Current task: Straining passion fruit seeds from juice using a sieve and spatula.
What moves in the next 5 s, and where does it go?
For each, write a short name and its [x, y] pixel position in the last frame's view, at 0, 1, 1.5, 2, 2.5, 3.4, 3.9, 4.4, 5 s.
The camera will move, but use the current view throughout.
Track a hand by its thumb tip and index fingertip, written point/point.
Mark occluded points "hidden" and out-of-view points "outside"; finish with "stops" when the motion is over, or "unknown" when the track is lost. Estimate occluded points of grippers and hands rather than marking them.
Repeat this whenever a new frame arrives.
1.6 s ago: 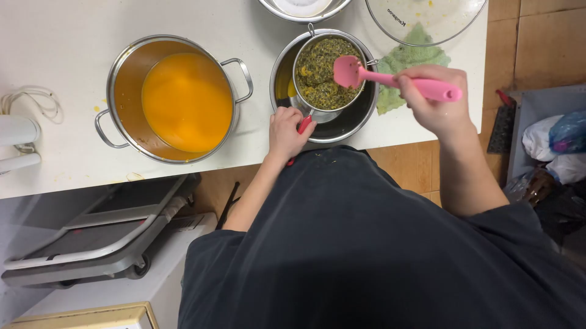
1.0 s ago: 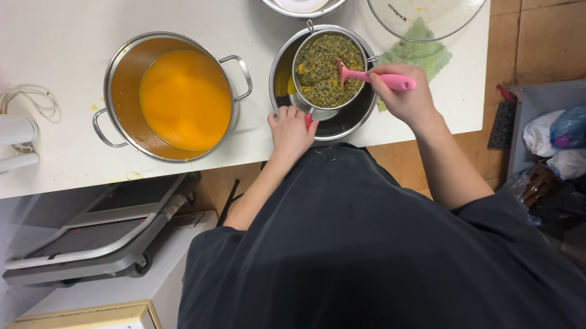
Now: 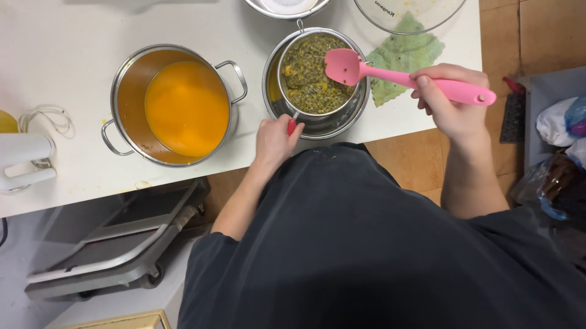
pink silicone spatula: [399, 78] [410, 80] [393, 37] [407, 35] [380, 31] [377, 31] [396, 38] [402, 31] [373, 32]
red-handled metal sieve with pulp: [319, 74] [297, 50] [307, 47] [307, 45] [308, 45] [309, 44] [310, 45] [314, 46] [317, 48]
left hand: [302, 125]/[289, 131] [274, 104]/[255, 112] [276, 105]/[257, 112] [275, 104]/[258, 108] [276, 104]/[255, 108] [276, 103]/[259, 105] [278, 102]/[258, 107] [279, 103]/[263, 105] [283, 104]/[270, 104]
right hand: [421, 78]/[414, 83] [438, 95]/[431, 95] [441, 30]/[427, 39] [446, 27]/[436, 36] [436, 16]/[422, 40] [433, 16]/[420, 34] [434, 21]/[423, 37] [451, 19]/[442, 37] [406, 12]/[399, 34]

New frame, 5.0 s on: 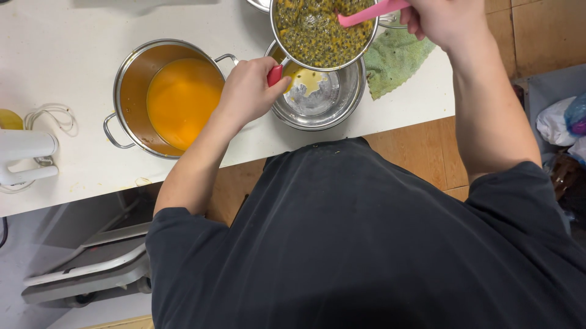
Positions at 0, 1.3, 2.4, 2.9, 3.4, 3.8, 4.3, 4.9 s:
pink silicone spatula: [377, 10] [391, 1] [375, 13] stops
right hand: outside/[403, 12] outside/[470, 6] outside/[396, 3] outside/[391, 10] outside/[389, 9] outside/[389, 12] outside/[394, 8] outside/[396, 8]

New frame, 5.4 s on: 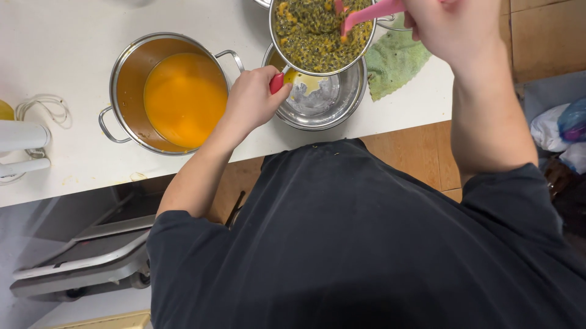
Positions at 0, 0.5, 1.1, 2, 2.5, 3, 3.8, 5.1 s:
pink silicone spatula: [377, 10] [349, 7] [391, 49] [390, 73] [380, 57] [380, 69] [387, 66] [407, 45]
red-handled metal sieve with pulp: [322, 26] [322, 29] [320, 27] [311, 20] [315, 25] [317, 27] [322, 34] [319, 26]
left hand: [289, 86]/[276, 87] [291, 90]/[278, 91] [289, 89]/[275, 91] [285, 80]/[270, 85] [287, 89]/[273, 90] [288, 91]/[274, 92] [292, 96]/[277, 98] [282, 73]/[259, 78]
right hand: outside/[406, 4] outside [412, 75]/[408, 64] [416, 125]/[398, 118] [423, 77]/[417, 71] [446, 65]/[422, 71] [470, 67]/[429, 77] [429, 60]/[425, 45]

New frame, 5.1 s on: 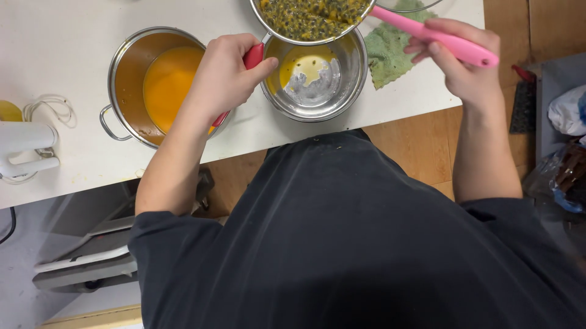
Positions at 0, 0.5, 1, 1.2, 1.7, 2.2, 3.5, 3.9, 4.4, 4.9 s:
pink silicone spatula: [407, 26] [387, 59] [399, 36] [390, 48] [400, 43] [395, 63] [375, 69] [384, 52] [380, 63] [388, 64]
red-handled metal sieve with pulp: [311, 9] [323, 11] [319, 14] [323, 13] [317, 15] [314, 15] [318, 7] [319, 4] [315, 5] [315, 6]
left hand: [274, 61]/[251, 68] [280, 58]/[254, 65] [275, 65]/[250, 69] [278, 66]/[251, 72] [272, 67]/[247, 72] [274, 65]/[255, 68] [276, 74]/[258, 76] stops
right hand: [432, 42]/[427, 25] [401, 75]/[395, 61] [415, 57]/[412, 45] [399, 62]/[395, 50] [418, 69]/[414, 56] [409, 85]/[403, 76] [384, 82]/[377, 74] [388, 71]/[384, 61] [390, 87]/[386, 78] [401, 92]/[396, 83]

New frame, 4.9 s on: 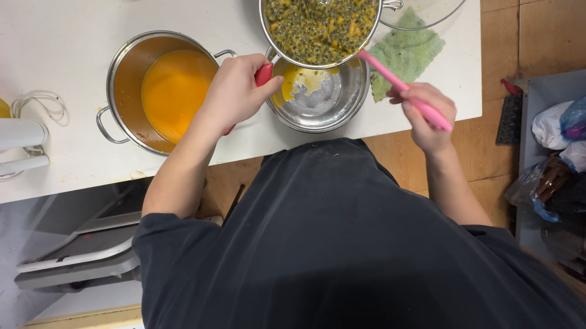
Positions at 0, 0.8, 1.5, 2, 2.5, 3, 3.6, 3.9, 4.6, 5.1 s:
pink silicone spatula: [389, 76] [390, 78] [389, 79] [390, 83] [400, 77] [449, 23] [393, 10] [432, 14] [459, 6] outside
red-handled metal sieve with pulp: [320, 17] [326, 22] [329, 23] [329, 24] [327, 24] [326, 29] [326, 32] [328, 33] [317, 14] outside
left hand: [279, 79]/[259, 84] [283, 81]/[264, 85] [284, 83]/[263, 88] [283, 85]/[260, 90] [283, 85]/[263, 88] [284, 88]/[266, 90] [286, 91]/[266, 93] [288, 92]/[266, 96] [290, 80]/[277, 81] outside
right hand: [402, 103]/[397, 95] [399, 97]/[396, 95] [400, 99]/[397, 96] [400, 101]/[398, 98] [421, 95]/[418, 89] [538, 24]/[513, 29] outside/[443, 11] outside/[469, 12] [523, 5]/[509, 11] outside

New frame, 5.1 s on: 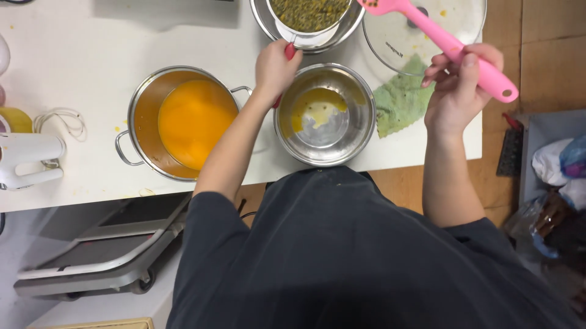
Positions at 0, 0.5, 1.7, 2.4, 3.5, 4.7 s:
pink silicone spatula: [430, 29] [427, 22] [412, 97] [434, 35] [445, 12] [428, 39]
red-handled metal sieve with pulp: [309, 7] outside [308, 31] hidden hidden hidden
stainless steel mixing bowl: [324, 114] [324, 114] [339, 113] [361, 46] [367, 22] [370, 28]
left hand: [301, 51]/[289, 57] [317, 18]/[309, 24] [309, 141]/[306, 133] [317, 93]/[313, 88] [327, 59]/[322, 56] [328, 57]/[324, 57]
right hand: [473, 57]/[469, 55] [464, 45]/[461, 44] [455, 95]/[447, 99] [463, 52]/[459, 47] [484, 13]/[480, 9] [457, 46]/[445, 39]

